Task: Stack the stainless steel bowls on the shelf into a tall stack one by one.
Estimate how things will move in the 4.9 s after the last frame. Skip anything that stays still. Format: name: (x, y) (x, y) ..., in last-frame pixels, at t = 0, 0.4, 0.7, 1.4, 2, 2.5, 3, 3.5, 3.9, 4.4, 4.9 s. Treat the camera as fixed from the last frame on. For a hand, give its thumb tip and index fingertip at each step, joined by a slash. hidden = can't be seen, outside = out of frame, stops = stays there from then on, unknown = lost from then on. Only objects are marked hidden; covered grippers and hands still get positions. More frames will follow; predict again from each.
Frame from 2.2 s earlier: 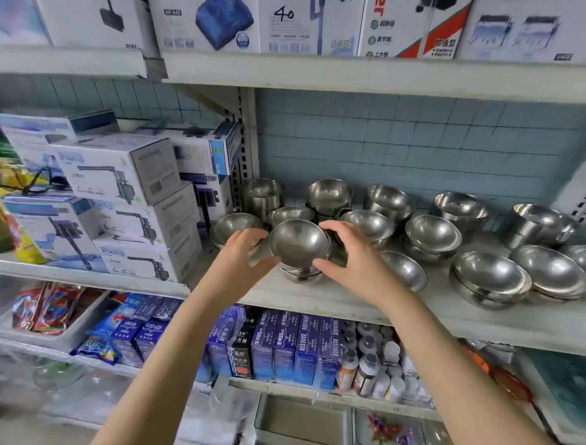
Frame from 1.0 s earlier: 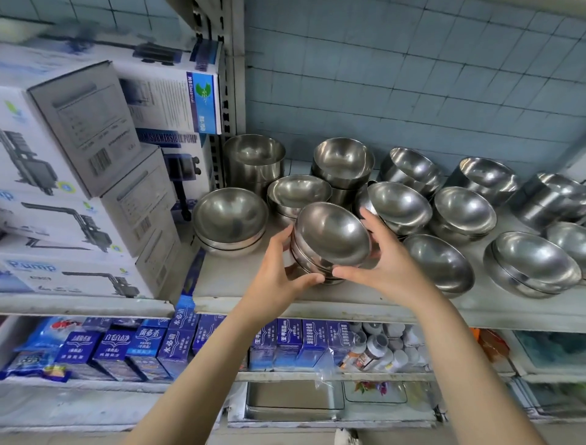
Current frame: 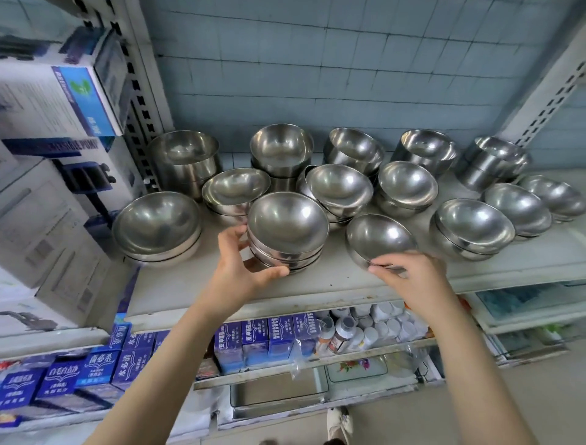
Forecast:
stack of steel bowls: (287, 231) (289, 231) (285, 242) (285, 255) (289, 256) (293, 256) (293, 256) (281, 257) (278, 257) stops
shallow steel bowl: (381, 241) (391, 212) (306, 186) (290, 215) (289, 215) (290, 214) (283, 216) (283, 216) (283, 216) hidden hidden
shallow steel bowl: (157, 226) (157, 226) (157, 226) (157, 226) (157, 226) (157, 226) (157, 226) (161, 223) (166, 199) (275, 202) (275, 204)
left hand: (286, 270)/(249, 229) (287, 271)/(253, 219) (284, 273)/(254, 225) (283, 272)/(253, 225) (286, 270)/(253, 227) (288, 273)/(256, 233) (229, 273)/(194, 246) (190, 245)/(107, 215) (183, 214)/(112, 185) (282, 230)/(233, 170) (273, 234)/(210, 170)
right hand: (368, 271)/(368, 267) (398, 242)/(402, 230) (321, 225)/(318, 216) (297, 256)/(313, 198) (300, 256)/(317, 201) (304, 254)/(310, 226) (309, 271)/(339, 205) (284, 279)/(298, 230) stops

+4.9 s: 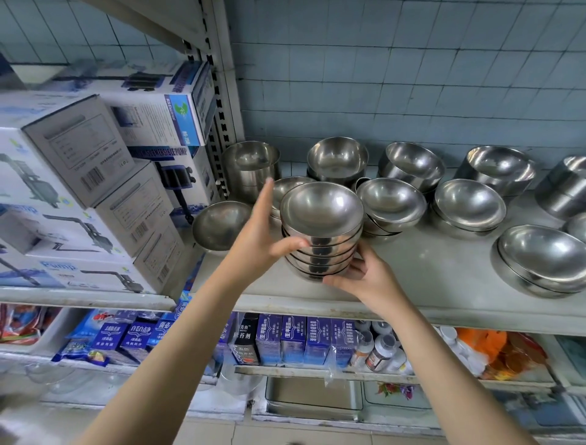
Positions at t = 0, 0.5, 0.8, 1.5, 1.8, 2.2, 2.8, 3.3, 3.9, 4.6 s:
stack of steel bowls: (320, 265) (316, 266) (305, 268) (255, 257) (248, 259) (239, 262) stops
shallow steel bowl: (321, 212) (320, 213) (308, 215) (235, 209) (228, 212) stops
shallow steel bowl: (223, 227) (220, 229) (210, 231) (131, 305) (255, 306) (376, 254) (359, 252) (342, 282) (336, 277) (342, 276)
shallow steel bowl: (391, 203) (391, 203) (391, 203) (391, 203) (391, 203) (390, 199) (396, 195) (339, 249) (332, 246) (332, 246)
left hand: (313, 238)/(268, 177) (244, 257)/(188, 223) (236, 252)/(197, 221) (174, 349)/(107, 277) (283, 353)/(204, 252) (369, 291)/(321, 236) (352, 293)/(317, 235) (340, 297)/(302, 235) (334, 292)/(301, 236) (337, 290)/(305, 233)
right hand: (323, 283)/(339, 239) (320, 283)/(336, 241) (321, 289)/(326, 246) (257, 277)/(257, 235) (352, 256)/(345, 236) (386, 232)/(409, 182) (402, 230)/(425, 176) (350, 285)/(364, 222) (360, 214)/(386, 173) (369, 203)/(380, 168)

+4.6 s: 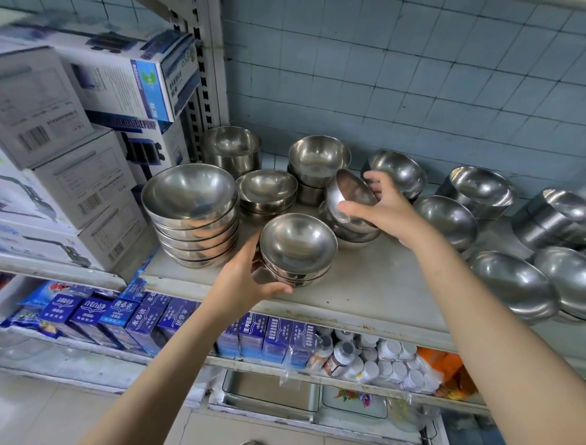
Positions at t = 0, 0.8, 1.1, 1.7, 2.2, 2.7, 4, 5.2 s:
shallow steel bowl: (296, 278) (296, 278) (296, 277) (298, 278) (319, 275) (354, 269) (365, 276) (299, 264)
shallow steel bowl: (353, 198) (297, 237) (297, 237) (297, 237) hidden hidden hidden hidden
shallow steel bowl: (350, 234) (350, 234) (350, 219) (334, 199) (333, 230) (402, 233) (402, 233) hidden
shallow steel bowl: (267, 188) (267, 188) (267, 188) (267, 188) (267, 188) (267, 188) (295, 206) (315, 185)
shallow steel bowl: (264, 212) (264, 212) (264, 212) (264, 212) (264, 212) (264, 212) (289, 232) (304, 229)
left hand: (294, 292)/(272, 228) (297, 284)/(275, 230) (291, 284)/(271, 236) (296, 285)/(272, 237) (317, 281)/(300, 240) (330, 269)/(287, 225) (318, 234)/(274, 202) (318, 224)/(297, 169)
right hand: (338, 206)/(359, 173) (297, 239)/(305, 178) (343, 240)/(358, 197) (332, 230)/(348, 169) (333, 258)/(346, 191) (371, 266)/(400, 208) (369, 294)/(385, 258) (302, 282)/(319, 236)

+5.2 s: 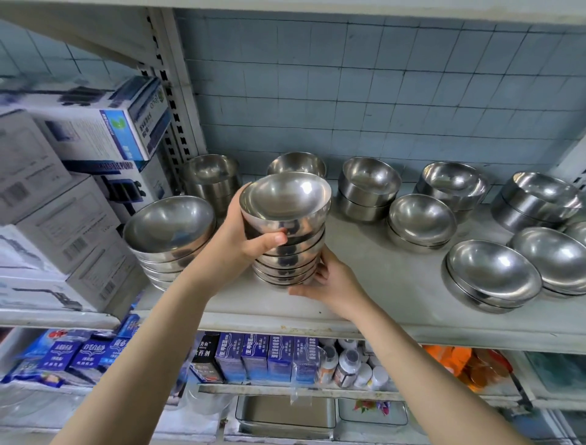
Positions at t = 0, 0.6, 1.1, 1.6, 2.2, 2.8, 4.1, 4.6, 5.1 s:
shallow steel bowl: (286, 201) (330, 198) (389, 265) (386, 267) (369, 277) (367, 277) (366, 281) (363, 284) (361, 284)
shallow steel bowl: (287, 243) (265, 219) stops
shallow steel bowl: (493, 271) (493, 271) (486, 267) (459, 234) (367, 249) (367, 249) hidden hidden hidden
shallow steel bowl: (422, 219) (422, 219) (422, 219) (421, 219) (419, 219) (425, 207) (364, 243) hidden hidden
shallow steel bowl: (418, 246) (418, 246) (418, 246) (418, 246) (418, 246) (418, 246) (431, 221) (374, 234) (372, 235)
shallow steel bowl: hidden hidden (505, 289) (505, 289) (505, 289) (505, 289) (505, 289) (505, 289) (474, 278)
left hand: (292, 238)/(269, 188) (339, 244)/(312, 170) (394, 300)/(367, 248) (393, 305)/(353, 249) (383, 295)/(337, 250) (375, 293)/(331, 247) (371, 298)/(335, 253) stops
right hand: (292, 295)/(302, 248) (383, 255)/(394, 214) (471, 296)/(474, 228) (448, 260)/(463, 199) (415, 206)/(429, 195) (413, 217)/(446, 187) (429, 231)/(453, 203) (382, 262)/(395, 218) (452, 289)/(476, 255)

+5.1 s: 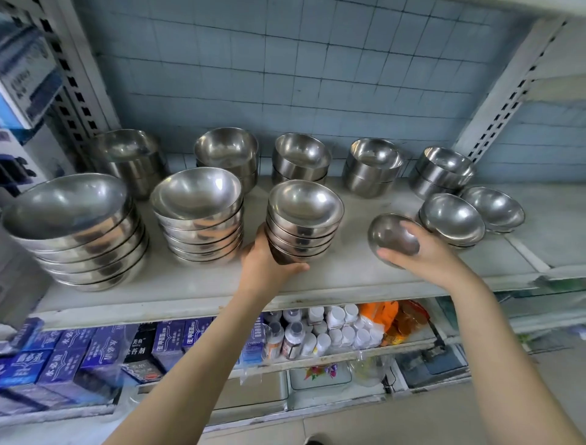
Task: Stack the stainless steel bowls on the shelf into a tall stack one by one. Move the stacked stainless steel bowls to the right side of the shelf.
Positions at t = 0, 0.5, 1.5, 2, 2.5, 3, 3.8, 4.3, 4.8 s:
shallow steel bowl: (394, 239) (377, 234) (298, 196) stops
pair of shallow steel bowls: (452, 221) (452, 221) (452, 221) (452, 221) (448, 222) (427, 224) (398, 237) (406, 246) (402, 244)
shallow steel bowl: (493, 208) (493, 208) (493, 208) (493, 208) (495, 209) (483, 211) (424, 202) (413, 216) (410, 217)
left hand: (310, 267)/(273, 227) (309, 267)/(274, 229) (302, 267)/(257, 228) (337, 286)/(330, 271) (475, 259)/(415, 205) (454, 254)/(416, 208) (422, 254)/(392, 213) (422, 260)/(392, 218) (416, 256)/(386, 220)
right hand: (377, 251)/(397, 220) (362, 253)/(393, 215) (290, 213)/(311, 164) (394, 217)/(393, 200) (504, 225)/(515, 202) (498, 230)/(501, 198) (439, 227)/(440, 182) (424, 243)/(434, 198) (425, 248)/(427, 193)

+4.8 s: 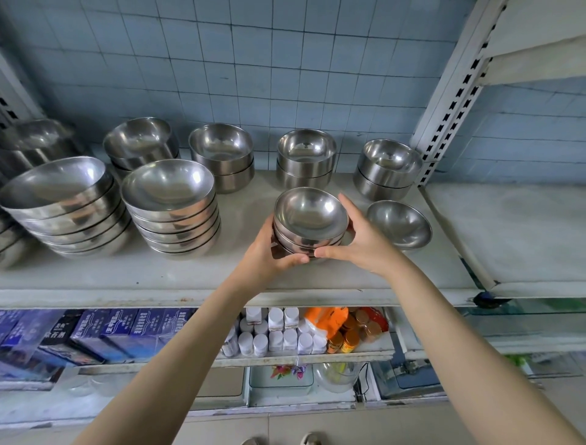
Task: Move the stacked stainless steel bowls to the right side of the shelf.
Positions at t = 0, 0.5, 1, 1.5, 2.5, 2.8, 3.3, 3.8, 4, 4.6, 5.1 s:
pair of shallow steel bowls: (307, 246) (301, 245) (300, 245) (299, 247) (264, 243) stops
shallow steel bowl: (398, 225) (396, 224) (347, 186) (306, 204) (263, 201) stops
pair of deep steel bowls: (306, 159) (306, 159) (306, 159) (306, 159) (306, 159) (306, 159) (306, 160) (310, 165) (318, 175) (334, 196) (339, 202)
pair of deep steel bowls: (387, 169) (387, 169) (387, 169) (387, 169) (387, 169) (387, 169) (388, 169) (388, 171) (385, 170) (404, 205) (409, 214)
left hand: (311, 260)/(291, 219) (302, 259)/(285, 225) (301, 258)/(286, 222) (304, 258)/(285, 221) (262, 270)/(234, 236) (300, 276)/(299, 255) (342, 184)/(281, 177) (338, 187)/(287, 172) (346, 196)/(294, 180) (364, 222)/(313, 199) (372, 228)/(313, 204)
right hand: (313, 252)/(339, 190) (380, 241)/(427, 200) (335, 214)/(370, 153) (296, 233)/(327, 164) (292, 226)/(315, 177) (369, 209)/(380, 194) (379, 184)/(419, 159) (391, 189)/(413, 157) (388, 189)/(421, 147) (413, 238)/(421, 188) (419, 239)/(425, 204)

